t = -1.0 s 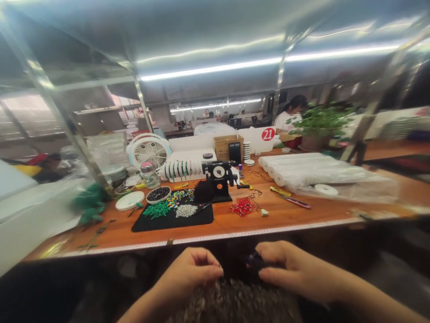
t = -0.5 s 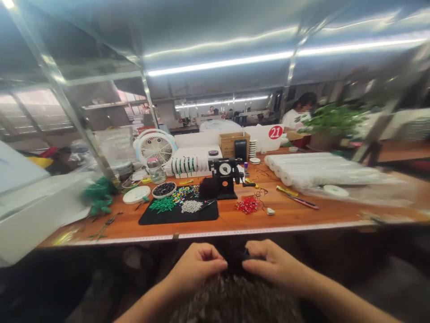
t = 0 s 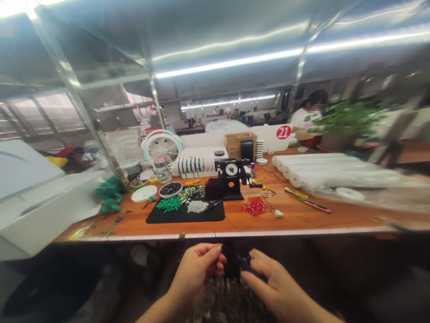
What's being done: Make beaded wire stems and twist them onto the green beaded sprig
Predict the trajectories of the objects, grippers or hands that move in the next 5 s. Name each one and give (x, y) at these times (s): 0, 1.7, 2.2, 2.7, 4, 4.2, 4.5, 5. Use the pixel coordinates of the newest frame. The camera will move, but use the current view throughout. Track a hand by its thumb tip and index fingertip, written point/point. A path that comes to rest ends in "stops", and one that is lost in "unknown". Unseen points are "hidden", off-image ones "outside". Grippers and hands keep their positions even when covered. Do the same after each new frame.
blue-handled pliers: (245, 263) (260, 268) (338, 198) (363, 190) stops
red thread snips: (314, 205) (314, 205) (314, 205) (308, 192) (286, 199) (283, 199) (287, 197) (296, 192)
short dark cord piece: (222, 247) (233, 265) hidden hidden (277, 193) (279, 195) (284, 192) (274, 197)
left hand: (224, 247)/(223, 253) (234, 266)/(227, 271) unknown
right hand: (242, 272)/(247, 291) (257, 281)/(260, 296) (330, 205)/(331, 212) (308, 192)/(313, 191) (287, 197)/(283, 212) (285, 196)/(283, 209) (288, 194)/(286, 205) (294, 192)/(296, 191)

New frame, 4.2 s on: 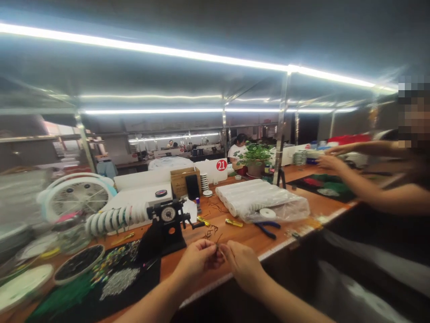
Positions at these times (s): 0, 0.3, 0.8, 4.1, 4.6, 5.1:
yellow lighter: (234, 223) (234, 223) (234, 223) (250, 303) hidden hidden
red thread snips: (221, 249) (226, 244) (237, 233) (251, 236) stops
short dark cord piece: (217, 245) (222, 240) (214, 249) (245, 307) (247, 307) outside
left hand: (219, 246)/(215, 250) (225, 242)/(219, 245) (217, 241)/(211, 249) (247, 302)/(246, 302) (251, 306)/(249, 309) (255, 314)/(250, 319)
right hand: (224, 244)/(226, 259) (227, 240)/(229, 252) (236, 232)/(238, 230) (244, 293)/(243, 296) unknown

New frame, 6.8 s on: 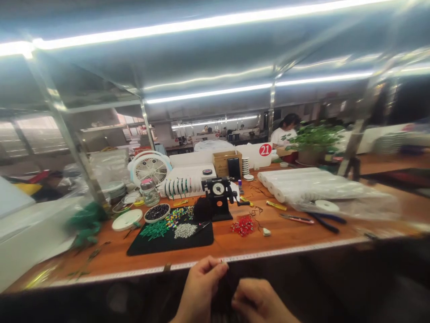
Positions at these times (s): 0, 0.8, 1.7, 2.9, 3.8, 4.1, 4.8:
short dark cord piece: (224, 263) (229, 282) (230, 275) (228, 276) (218, 287) (202, 232) hidden
left hand: (226, 264)/(219, 272) (230, 289)/(233, 299) (230, 284)/(226, 291) (226, 268)/(220, 279) (215, 289)/(213, 296) (183, 279)/(179, 287) (168, 279)/(164, 289)
right hand: (235, 300)/(240, 314) (241, 282)/(235, 293) (239, 265)/(234, 279) (234, 278)/(234, 287) (219, 289)/(223, 292) (206, 234)/(205, 238) (200, 225)/(202, 223)

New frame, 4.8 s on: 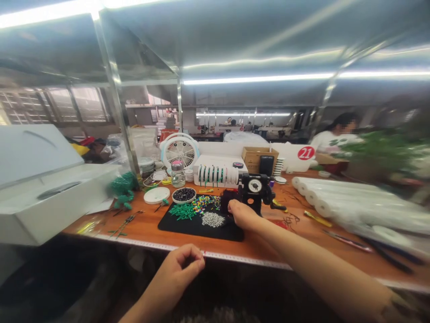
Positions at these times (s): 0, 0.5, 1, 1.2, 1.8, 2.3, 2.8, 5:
left hand: (205, 259)/(200, 267) (221, 232)/(217, 241) (228, 174)/(228, 178) (227, 166)/(227, 168) (230, 178)/(231, 179) (229, 184)/(230, 187) (229, 187)/(230, 187) (235, 268)/(235, 279)
right hand: (227, 213)/(228, 211) (232, 225)/(230, 232) (236, 171)/(232, 172) (233, 163)/(230, 163) (232, 162)/(229, 163) (232, 165)/(226, 167) (241, 165)/(234, 156) (261, 307)/(260, 321)

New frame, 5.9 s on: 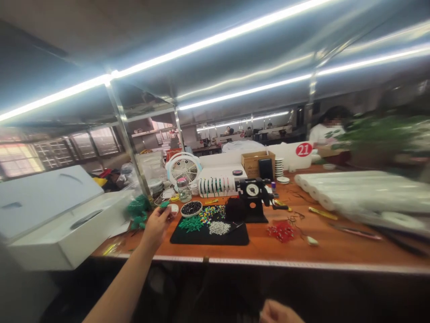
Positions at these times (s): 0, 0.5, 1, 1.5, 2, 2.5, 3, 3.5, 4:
green beaded sprig: (164, 207) (240, 275) (244, 285) (232, 277) (234, 282) (244, 288) (246, 289) (230, 277) (228, 276)
left hand: (179, 209)/(178, 213) (253, 280)/(254, 285) (257, 290)/(253, 307) (247, 278)/(244, 292) (244, 285)/(243, 298) (251, 289)/(247, 298) (263, 292)/(261, 306) (245, 282)/(243, 296) (243, 280)/(235, 299)

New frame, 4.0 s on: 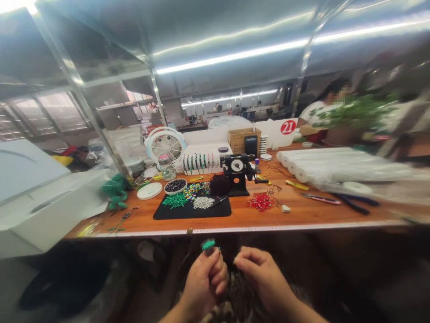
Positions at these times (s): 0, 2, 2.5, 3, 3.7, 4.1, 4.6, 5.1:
green beaded sprig: (208, 246) hidden hidden hidden (212, 265) (168, 249) (165, 212) (165, 211)

